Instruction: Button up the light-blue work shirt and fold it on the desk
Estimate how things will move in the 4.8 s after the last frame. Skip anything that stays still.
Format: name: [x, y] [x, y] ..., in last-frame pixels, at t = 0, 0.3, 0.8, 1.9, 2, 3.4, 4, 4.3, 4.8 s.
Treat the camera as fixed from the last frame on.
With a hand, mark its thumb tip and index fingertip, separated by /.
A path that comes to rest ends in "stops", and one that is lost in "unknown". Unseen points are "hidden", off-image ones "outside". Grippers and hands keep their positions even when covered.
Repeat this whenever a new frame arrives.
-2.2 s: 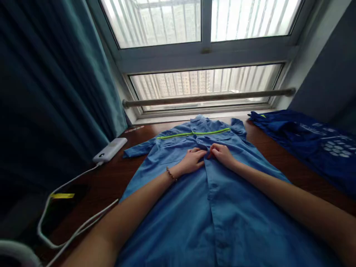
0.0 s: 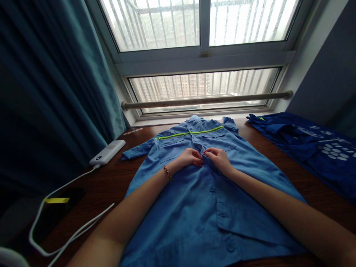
light-blue work shirt: [209, 179] [208, 179] [209, 178] [206, 178] [207, 178] [203, 171] stops
left hand: [204, 162]/[203, 161] [206, 161]/[202, 159] [203, 159]/[201, 156] [204, 160]/[199, 154] [205, 161]/[201, 154] [208, 181]/[207, 176] [210, 176]/[204, 175] stops
right hand: [206, 153]/[203, 154] [204, 157]/[203, 154] [205, 157]/[203, 154] [203, 153]/[205, 157] [204, 154]/[207, 158] [209, 169]/[211, 169] [206, 168]/[209, 168] [206, 167]/[209, 168] [205, 172]/[205, 172]

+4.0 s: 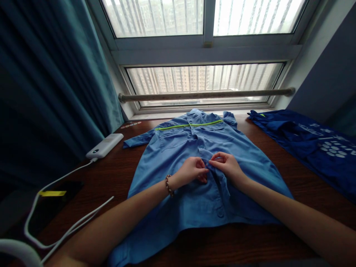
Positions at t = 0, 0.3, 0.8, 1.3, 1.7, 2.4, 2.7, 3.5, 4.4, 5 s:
light-blue work shirt: [202, 165] [202, 165] [203, 165] [202, 164] [203, 163] [203, 163] [205, 164] [206, 164] [206, 165] [204, 156]
left hand: [212, 171]/[206, 170] [211, 172]/[205, 169] [209, 172]/[204, 169] [209, 166]/[201, 165] [210, 164]/[201, 164] [209, 169]/[204, 162] [209, 170]/[205, 162] [211, 169]/[204, 159] [210, 170]/[208, 160] [204, 165]/[210, 153]
right hand: [208, 162]/[211, 162] [209, 161]/[211, 163] [207, 167]/[207, 167] [206, 169]/[207, 166] [207, 165]/[212, 164] [206, 166]/[210, 170] [206, 163]/[212, 169] [207, 160]/[214, 170] [199, 189]/[207, 182] [214, 182]/[214, 173]

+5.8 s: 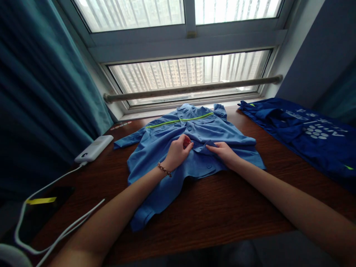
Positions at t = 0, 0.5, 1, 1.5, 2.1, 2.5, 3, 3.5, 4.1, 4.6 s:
light-blue work shirt: [194, 147] [188, 148] [188, 148] [187, 147] [188, 146] stops
left hand: [194, 145]/[193, 143] [209, 168]/[212, 163] [209, 167]/[207, 166] [205, 160]/[203, 157] [203, 159]/[201, 150] [204, 158]/[200, 151] [202, 158]/[203, 149] [199, 156]/[197, 158] [198, 155]/[200, 154] [198, 155]/[200, 154]
right hand: [206, 147]/[204, 151] [208, 146]/[210, 148] [208, 144]/[215, 154] [202, 155]/[202, 153] [205, 153]/[204, 152] [204, 151]/[206, 156] [203, 154]/[203, 154] [202, 155]/[201, 153] [206, 153]/[205, 152] [206, 156]/[207, 156]

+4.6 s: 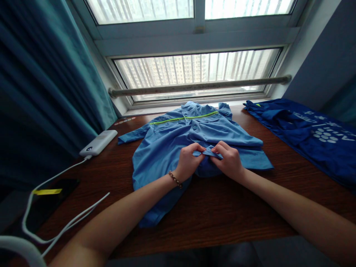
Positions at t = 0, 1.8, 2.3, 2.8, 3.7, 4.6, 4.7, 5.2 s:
light-blue work shirt: [192, 142] hidden [216, 180] [209, 167] stops

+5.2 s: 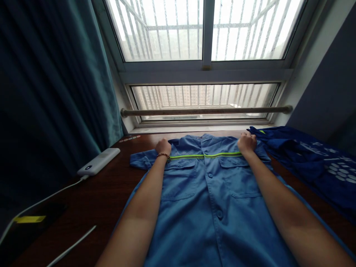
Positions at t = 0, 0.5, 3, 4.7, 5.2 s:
left hand: [166, 141]/[168, 141] [172, 145]/[165, 143] [193, 148]/[189, 143] unknown
right hand: [242, 137]/[242, 135] [229, 144]/[236, 141] unknown

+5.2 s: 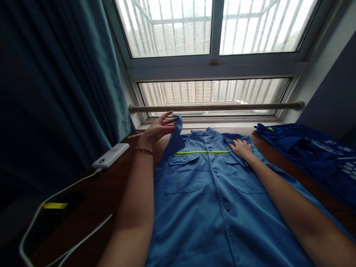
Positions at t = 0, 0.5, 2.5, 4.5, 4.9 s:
light-blue work shirt: [221, 193] [221, 193] [224, 180] [239, 225] [237, 215]
left hand: [174, 128]/[172, 114] [192, 143]/[188, 139] [172, 117]/[172, 113] [142, 261]/[152, 238] [175, 161]/[170, 159]
right hand: [229, 144]/[233, 141] [229, 144]/[233, 141] [277, 108]/[281, 95] outside/[344, 256] [250, 162]/[253, 160]

